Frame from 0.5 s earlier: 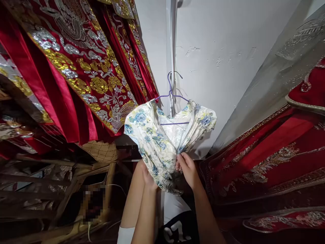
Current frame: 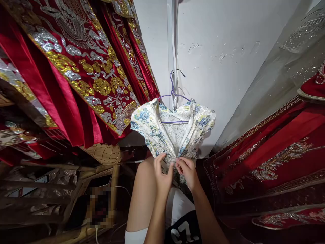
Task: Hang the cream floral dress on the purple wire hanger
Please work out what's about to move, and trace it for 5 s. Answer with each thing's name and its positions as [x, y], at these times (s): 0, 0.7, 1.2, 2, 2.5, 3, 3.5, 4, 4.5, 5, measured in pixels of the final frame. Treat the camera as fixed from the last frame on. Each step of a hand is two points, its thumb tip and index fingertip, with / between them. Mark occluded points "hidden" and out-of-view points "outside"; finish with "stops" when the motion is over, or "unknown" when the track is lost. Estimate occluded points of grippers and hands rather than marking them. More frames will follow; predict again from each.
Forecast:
cream floral dress: [170, 139] [179, 136] [182, 140] [177, 138] [178, 148] [176, 171] [191, 172] [177, 156] [171, 151] [175, 149]
left hand: [170, 162]/[164, 155] [191, 167]/[192, 172] [178, 112]/[178, 115] [145, 152]/[147, 153] [149, 155]/[153, 160] [179, 167]/[180, 157] [180, 191]/[182, 179] [157, 156]/[155, 161] [144, 158]/[146, 161] [142, 137]/[140, 142]
right hand: [175, 158]/[177, 168] [181, 103]/[177, 109] [177, 114]/[176, 122] [173, 159]/[175, 170] [176, 157]/[171, 160] [181, 165]/[171, 154] [193, 177]/[174, 163] [191, 124]/[183, 112] [189, 123]/[184, 113] [197, 123]/[197, 126]

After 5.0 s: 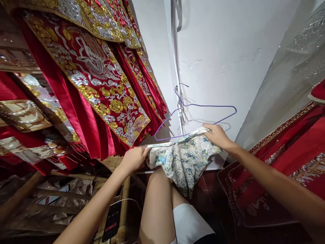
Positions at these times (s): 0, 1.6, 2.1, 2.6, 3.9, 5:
cream floral dress: [184, 159] [187, 147] [160, 182] [172, 150] [178, 146] [191, 151]
purple wire hanger: [190, 120] [179, 116] [139, 147] [181, 123] [185, 111] [185, 111]
left hand: [150, 148]/[149, 153] [154, 117]/[155, 119] [135, 115]/[148, 125] [157, 139]/[171, 145] [176, 174]/[164, 168] [185, 135]/[184, 128]
right hand: [204, 132]/[205, 135] [227, 115]/[215, 114] [180, 177]/[165, 156] [205, 139]/[206, 117] [188, 171]/[189, 181] [189, 123]/[187, 130]

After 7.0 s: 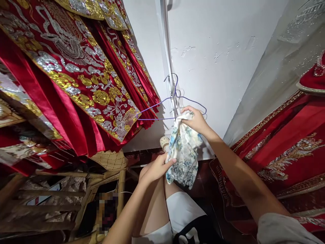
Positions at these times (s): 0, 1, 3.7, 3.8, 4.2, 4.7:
cream floral dress: [183, 150] [172, 141] [167, 143] [167, 142] [168, 143] [170, 145]
left hand: [176, 158]/[176, 160] [138, 122]/[142, 120] unknown
right hand: [181, 123]/[181, 119] [192, 127]/[195, 131] [182, 160]/[184, 168] [180, 159]/[181, 169] [178, 160]/[181, 167] [184, 162]/[188, 169]

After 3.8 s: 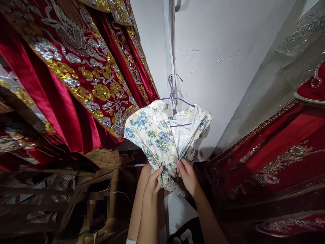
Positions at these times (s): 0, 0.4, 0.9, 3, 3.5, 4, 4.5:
cream floral dress: [165, 142] [166, 143] [168, 146] [179, 147] [188, 162] [183, 162] [170, 150]
left hand: [164, 165]/[165, 156] [166, 167]/[164, 158] [151, 164]/[145, 162] [150, 143]/[152, 145] [185, 162]/[187, 160] [168, 171]/[163, 177] [148, 144]/[144, 148]
right hand: [177, 161]/[178, 170] [176, 161]/[178, 169] [182, 163]/[185, 171] [180, 164]/[182, 171] [192, 151]/[175, 154] [189, 138]/[187, 133] [190, 126]/[188, 128]

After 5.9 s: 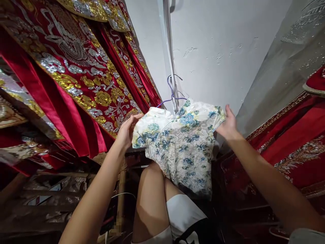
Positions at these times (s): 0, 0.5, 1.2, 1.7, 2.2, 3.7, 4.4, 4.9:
cream floral dress: [180, 144] [167, 186] [173, 132] [171, 140] [172, 139] [176, 136] [175, 134] [184, 150]
purple wire hanger: [174, 107] [130, 146] [183, 95] [178, 111] stops
left hand: [134, 112]/[142, 116] [123, 110]/[140, 125] [157, 140]/[162, 140] [173, 163]/[166, 154] [175, 167]/[168, 157] [183, 170]/[184, 173] [137, 109]/[140, 114] [154, 151]/[157, 151]
right hand: [225, 101]/[206, 105] [175, 156]/[163, 139] [201, 113]/[205, 93] [217, 143]/[213, 146] [181, 160]/[182, 166] [183, 108]/[183, 113] [182, 136]/[186, 142] [187, 160]/[190, 169]

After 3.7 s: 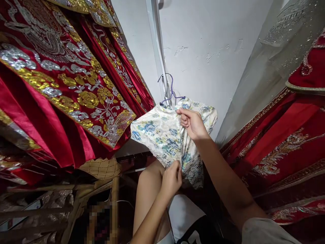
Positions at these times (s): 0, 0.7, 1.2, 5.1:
cream floral dress: [172, 137] [171, 134] [181, 151] [169, 179]
left hand: [180, 171]/[182, 174] [129, 111]/[132, 115] [149, 154]/[153, 154] unknown
right hand: [177, 108]/[178, 113] [178, 136]/[182, 142] [184, 161]/[188, 170] [181, 211]/[169, 148]

